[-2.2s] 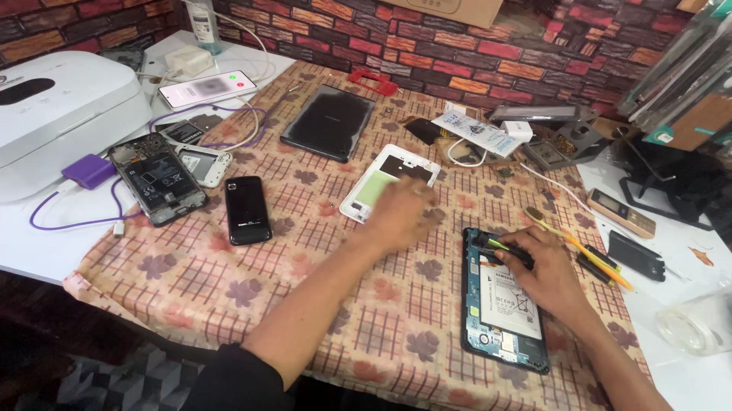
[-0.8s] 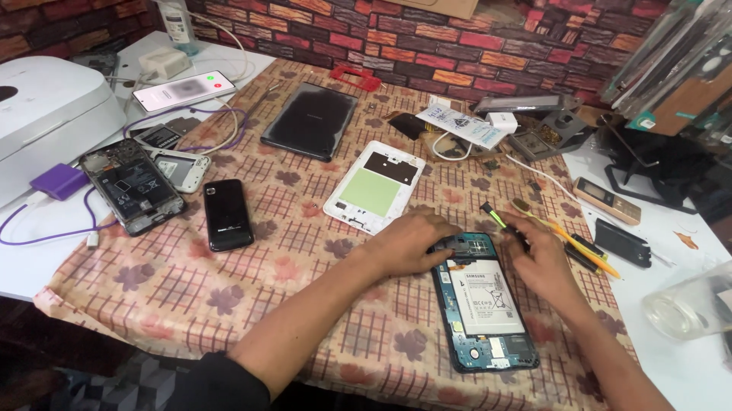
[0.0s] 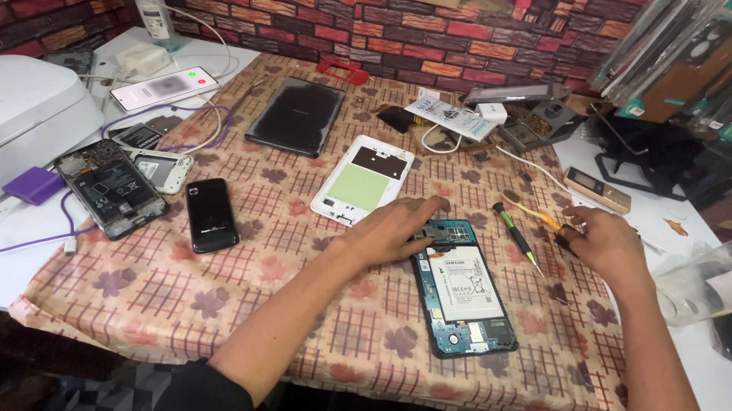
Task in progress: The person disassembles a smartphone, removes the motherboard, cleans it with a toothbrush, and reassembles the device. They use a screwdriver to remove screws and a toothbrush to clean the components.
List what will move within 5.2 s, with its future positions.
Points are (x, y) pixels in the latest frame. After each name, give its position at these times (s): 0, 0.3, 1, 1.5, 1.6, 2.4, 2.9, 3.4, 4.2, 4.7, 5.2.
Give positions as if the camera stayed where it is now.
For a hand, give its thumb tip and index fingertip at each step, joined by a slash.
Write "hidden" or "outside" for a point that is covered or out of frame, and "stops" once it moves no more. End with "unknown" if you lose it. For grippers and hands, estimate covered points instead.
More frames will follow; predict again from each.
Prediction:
yellow-orange toothbrush: (549, 221) (554, 216) (471, 240) (470, 232) (483, 229) (461, 228) (464, 254) (465, 250) (513, 200) (520, 212) (518, 236)
black and green screwdriver: (517, 236) (517, 236) (517, 236) (517, 236) (517, 236) (517, 236) (517, 236) (517, 236) (517, 236) (517, 236) (557, 208)
left hand: (431, 242)/(445, 202) (428, 242)/(438, 199) (423, 250)/(434, 209) (420, 252)/(437, 186) (422, 254)/(438, 172) (413, 268)/(437, 172) (398, 253)/(439, 193) (409, 228)/(437, 204) (441, 240)/(448, 198) (438, 233)/(442, 198) (436, 239)/(443, 213)
right hand: (565, 232)/(569, 214) (574, 237)/(565, 214) (489, 241)/(482, 232) (492, 239)/(484, 228) (501, 232)/(490, 221) (479, 235)/(471, 226) (475, 256)/(461, 250) (485, 249)/(474, 241) (517, 218)/(502, 214) (524, 234)/(517, 223) (518, 239)/(520, 222)

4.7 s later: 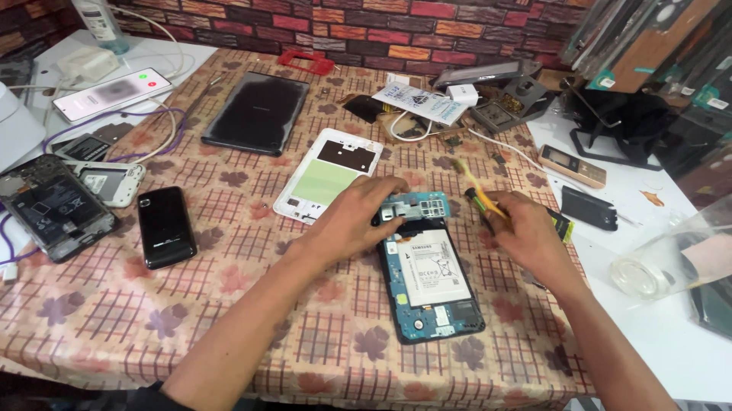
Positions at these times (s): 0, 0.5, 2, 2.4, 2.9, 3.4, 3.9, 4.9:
yellow-orange toothbrush: (482, 196) (482, 221) stops
black and green screwdriver: (489, 219) (485, 209) (483, 280) (479, 283) (474, 294) (464, 302) (472, 300) (477, 296)
left hand: (402, 224)/(403, 188) (401, 230)/(407, 202) (395, 223)/(403, 202) (397, 225)/(403, 205) (399, 228)/(403, 208) (398, 228)/(402, 207) (398, 228)/(402, 208) (401, 227)/(398, 201)
right hand: (491, 217)/(484, 207) (486, 223)/(488, 205) (472, 312)/(503, 261) (470, 310)/(503, 259) (462, 320)/(493, 275) (465, 331)/(475, 288) (474, 333)/(497, 283) (473, 333)/(498, 277)

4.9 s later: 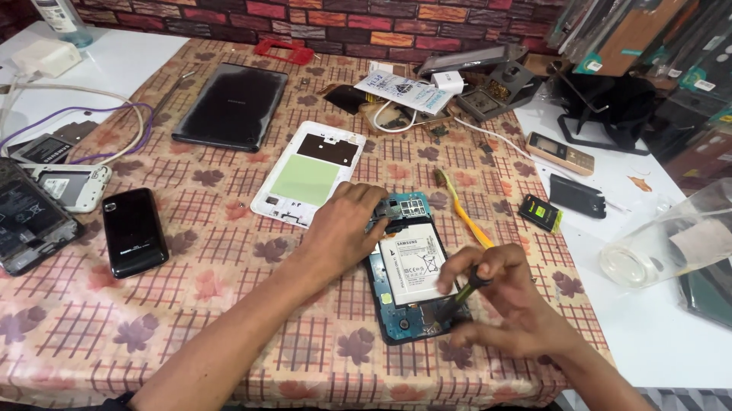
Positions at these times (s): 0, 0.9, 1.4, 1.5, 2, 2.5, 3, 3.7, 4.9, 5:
black and green screwdriver: (462, 295) (463, 289) (446, 308) (443, 311) (426, 313) (450, 269) (504, 213) (507, 222) stops
blue C-shaped motherboard: (379, 269) (379, 269) (379, 269) (379, 269) (379, 269) (379, 269) (380, 269) (416, 255) (468, 247) (469, 250)
left hand: (384, 223)/(381, 196) (382, 220)/(379, 200) (382, 222)/(376, 207) (382, 223)/(376, 209) (381, 223)/(377, 210) (382, 223)/(379, 207) (381, 216)/(387, 190) (403, 204)/(394, 171) (404, 268)/(430, 242) (425, 277)/(444, 246)
right hand: (459, 331)/(483, 275) (469, 301)/(490, 262) (442, 342)/(421, 274) (444, 343)/(414, 280) (429, 337)/(402, 304) (446, 290)/(460, 285) (505, 223)/(507, 185) (451, 279)/(441, 215) (452, 255)/(443, 227) (452, 260)/(442, 232)

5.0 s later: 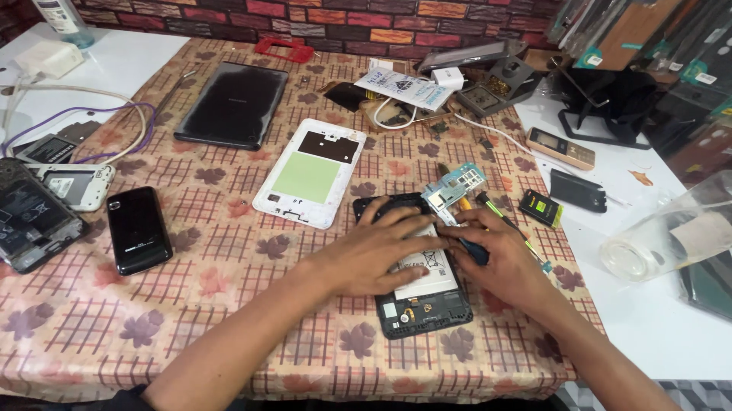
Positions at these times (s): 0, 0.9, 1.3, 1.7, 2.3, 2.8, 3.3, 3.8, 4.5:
yellow-orange toothbrush: (464, 205) (464, 205) (464, 205) (461, 213) (473, 219) (462, 244) (464, 236) (434, 250) (450, 249)
blue C-shaped motherboard: (469, 244) (456, 243) (429, 264) (420, 294) (412, 299) (418, 293) (415, 291) (419, 291) (425, 287)
opened black device body with white battery: (412, 267) (348, 277) (321, 280) stops
left hand: (425, 273)/(444, 241) (396, 244)/(388, 240) (399, 250)/(384, 234) (402, 250)/(402, 213) (400, 253)/(403, 234) (395, 250)/(396, 233) (392, 261)/(404, 209) (390, 272)/(401, 201) (385, 269)/(405, 209)
right hand: (452, 255)/(442, 227) (435, 275)/(432, 237) (430, 292)/(409, 246) (460, 240)/(446, 227) (485, 241)/(477, 218) (481, 254)/(468, 247) (484, 250)/(475, 236) (462, 271)/(447, 259) (487, 256)/(453, 247)

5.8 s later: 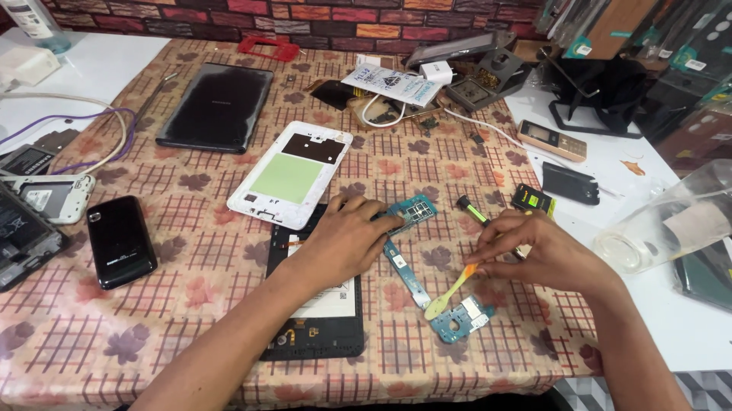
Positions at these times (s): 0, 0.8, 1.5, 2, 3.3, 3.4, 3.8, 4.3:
yellow-orange toothbrush: (468, 272) (491, 289) (471, 274) (436, 266) (485, 235) (470, 234) (470, 229) (480, 229)
blue C-shaped motherboard: (407, 277) (406, 278) (393, 283) (388, 293) stops
left hand: (383, 241)/(397, 220) (377, 236)/(391, 200) (371, 243)/(389, 220) (369, 248)/(398, 232) (384, 250)/(400, 229) (383, 250)/(400, 233) (380, 248)/(395, 240) (381, 250)/(395, 239)
right hand: (484, 276)/(466, 260) (502, 288)/(483, 275) (490, 277)/(474, 263) (455, 269)/(443, 257) (500, 243)/(501, 235) (491, 244)/(488, 236) (493, 239)/(487, 227) (504, 240)/(499, 228)

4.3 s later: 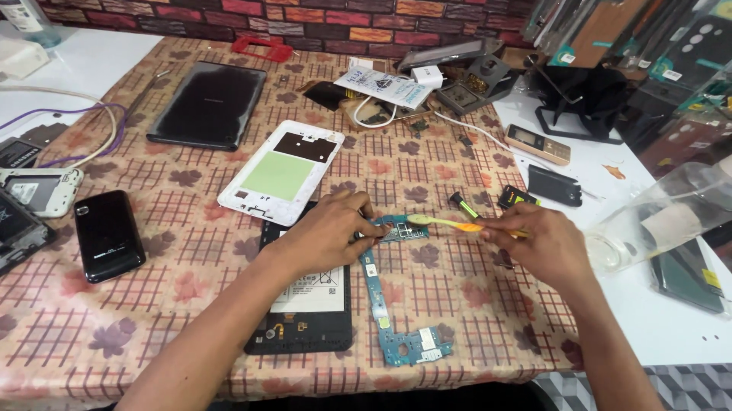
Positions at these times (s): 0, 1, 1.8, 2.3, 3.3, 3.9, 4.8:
right hand: (489, 238)/(485, 227) (489, 235)/(483, 226) (475, 233)/(472, 223) (483, 244)/(474, 230) (501, 239)/(489, 226) (500, 240)/(484, 225) (478, 244)/(470, 230)

